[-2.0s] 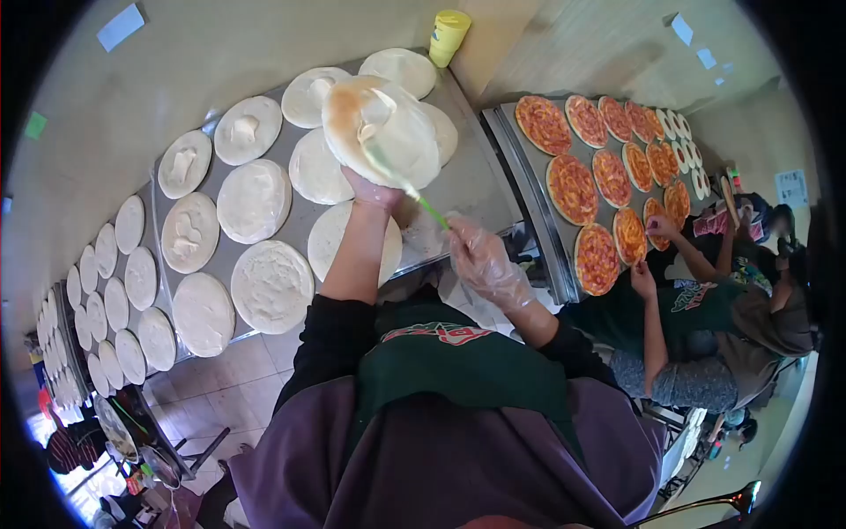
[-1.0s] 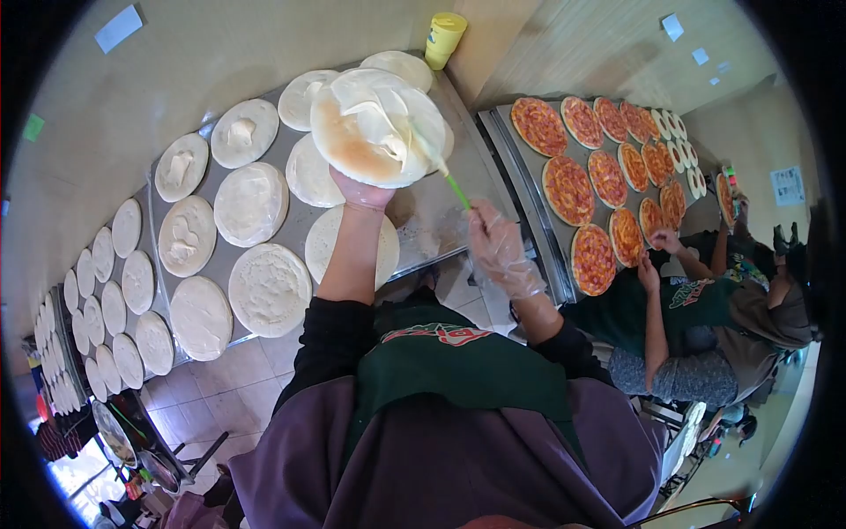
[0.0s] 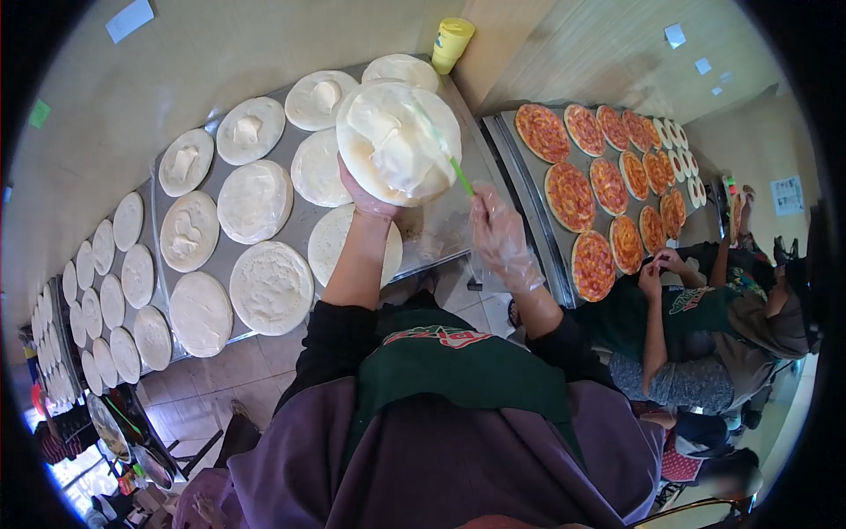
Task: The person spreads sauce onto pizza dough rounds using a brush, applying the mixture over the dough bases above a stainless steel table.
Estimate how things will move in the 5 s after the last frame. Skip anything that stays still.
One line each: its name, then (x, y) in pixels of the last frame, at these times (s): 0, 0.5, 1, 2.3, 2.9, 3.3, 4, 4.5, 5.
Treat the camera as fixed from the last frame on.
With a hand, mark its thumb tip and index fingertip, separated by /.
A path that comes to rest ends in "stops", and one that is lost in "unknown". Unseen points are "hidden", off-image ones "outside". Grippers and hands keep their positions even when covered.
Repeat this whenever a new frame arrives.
pizza dough round with white sauce: (398, 143) (410, 149) (417, 158) (416, 163) (403, 156) (420, 162) (427, 172) (415, 150) (407, 136)
green spatula: (447, 149) (425, 148) (425, 150) (399, 198) (431, 198) (419, 187) (446, 168) (469, 154) (479, 145)
left hand: (341, 143)/(375, 111) (352, 136)/(392, 113) (361, 137)/(398, 121) (365, 150)/(410, 146) (355, 131)/(389, 115) (372, 138)/(410, 124) (400, 138)/(435, 133) (373, 123)/(400, 110) (361, 115)/(397, 101)
right hand: (475, 211)/(473, 191) (461, 202)/(457, 190) (471, 196)/(465, 178) (467, 217)/(459, 207) (490, 220)/(481, 210) (474, 218)/(468, 206) (518, 193)/(510, 179) (508, 199)/(505, 194) (516, 197)/(510, 185)

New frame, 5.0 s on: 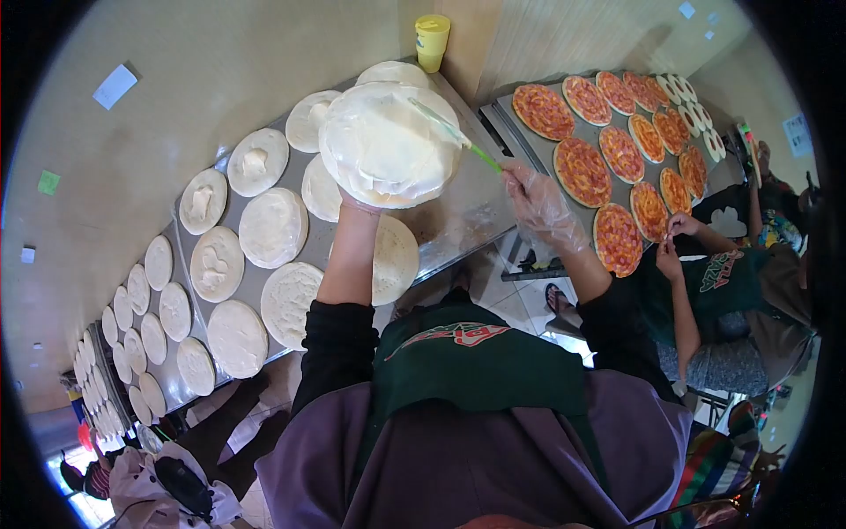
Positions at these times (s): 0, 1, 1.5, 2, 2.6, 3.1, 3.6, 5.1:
pizza dough round with white sauce: (390, 144) (371, 128) (362, 119) (353, 121) hidden hidden (342, 128) (340, 117)
green spatula: (461, 139) (418, 194) (421, 176) (409, 184) (403, 209) (443, 154) (424, 176) (408, 195)
right hand: (508, 183)/(500, 173) (463, 235)/(459, 222) (469, 216)/(464, 206) (459, 223)/(455, 211) (451, 244)/(449, 231) (485, 199)/(482, 192) (466, 220)/(463, 206) (455, 218)/(451, 209)

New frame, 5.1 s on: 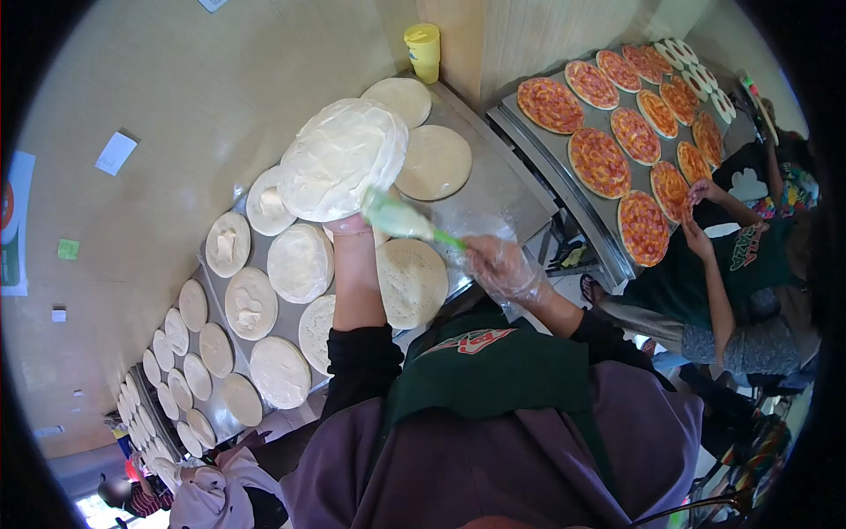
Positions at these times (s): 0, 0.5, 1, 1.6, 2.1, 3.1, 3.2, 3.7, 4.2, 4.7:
pizza dough round with white sauce: (342, 159) hidden hidden (353, 160) (353, 167) (407, 206) (404, 206) (403, 208) stops
green spatula: (423, 229) (446, 177) (453, 192) (459, 176) (414, 229) (402, 151) (402, 147) (402, 158) (406, 150) (402, 179)
right hand: (474, 246)/(468, 238) (496, 211)/(491, 206) (495, 232)/(492, 223) (498, 219)/(494, 213) (464, 261)/(458, 250) (464, 175)/(458, 161) (461, 176)/(457, 160) (464, 183)/(458, 168) (468, 175)/(468, 164) (472, 190)/(466, 179)

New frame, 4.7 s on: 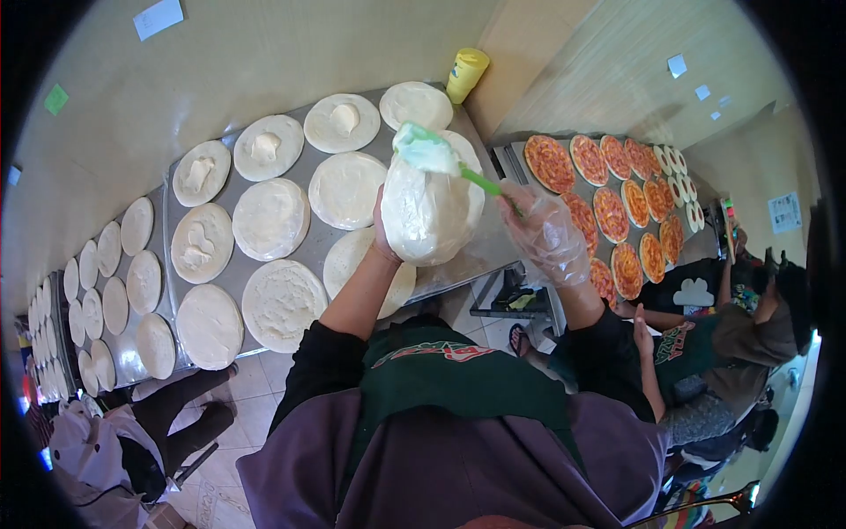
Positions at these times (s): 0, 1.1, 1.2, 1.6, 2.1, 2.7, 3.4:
pizza dough round with white sauce: (428, 201) (406, 220) (403, 225) (410, 218) (378, 198) (400, 223) (391, 222)
green spatula: (455, 167) (420, 218) (409, 248) (432, 219) (455, 201) (415, 200) (381, 258)
left hand: (385, 180)/(424, 162) (362, 201)/(404, 187) (359, 208)/(402, 193) (361, 204)/(405, 189) (328, 198)/(363, 168) (361, 206)/(390, 189) (346, 203)/(389, 190)
right hand: (512, 200)/(511, 189) (481, 242)/(481, 239) (476, 260)/(475, 255) (476, 254)/(476, 249) (485, 251)/(479, 245) (464, 239)/(461, 233) (448, 266)/(442, 261)

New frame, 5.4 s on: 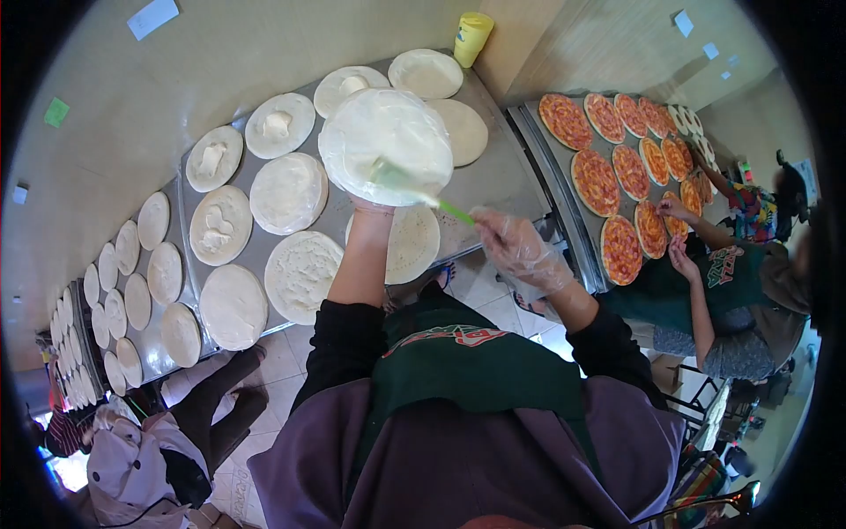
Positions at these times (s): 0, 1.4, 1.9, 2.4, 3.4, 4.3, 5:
pizza dough round with white sauce: hidden hidden hidden (437, 160) (435, 179) (406, 175) (430, 185)
green spatula: (427, 198) (401, 233) (479, 140) (480, 138) (442, 174) (470, 141) (400, 162)
right hand: (487, 222)/(479, 211) (454, 257)/(450, 249) (505, 191)/(494, 189) (510, 186)/(505, 188) (501, 197)/(499, 191) (505, 184)/(495, 194) (465, 189)/(463, 182)

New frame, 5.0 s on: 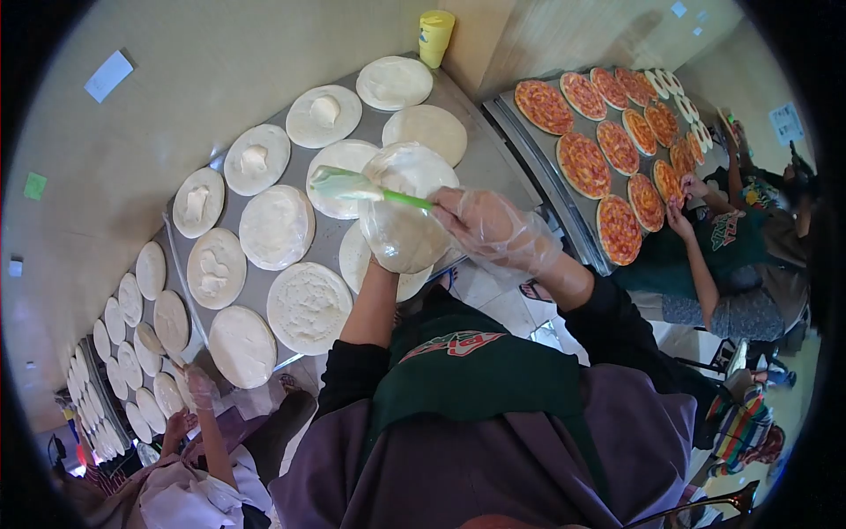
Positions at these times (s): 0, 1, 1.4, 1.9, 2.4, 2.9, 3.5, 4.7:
pizza dough round with white sauce: (408, 209) hidden hidden hidden (488, 216) (479, 207) (472, 208) (472, 208)
green spatula: (374, 192) (435, 173) (431, 215) (514, 179) (595, 178) (572, 156) (499, 143) (384, 110)
right hand: (445, 210)/(441, 201) (477, 218)/(471, 206) (487, 250)/(479, 236) (557, 207)/(555, 203) (621, 217)/(613, 219) (605, 181)/(597, 184) (540, 164)/(530, 171) (420, 139)/(414, 141)

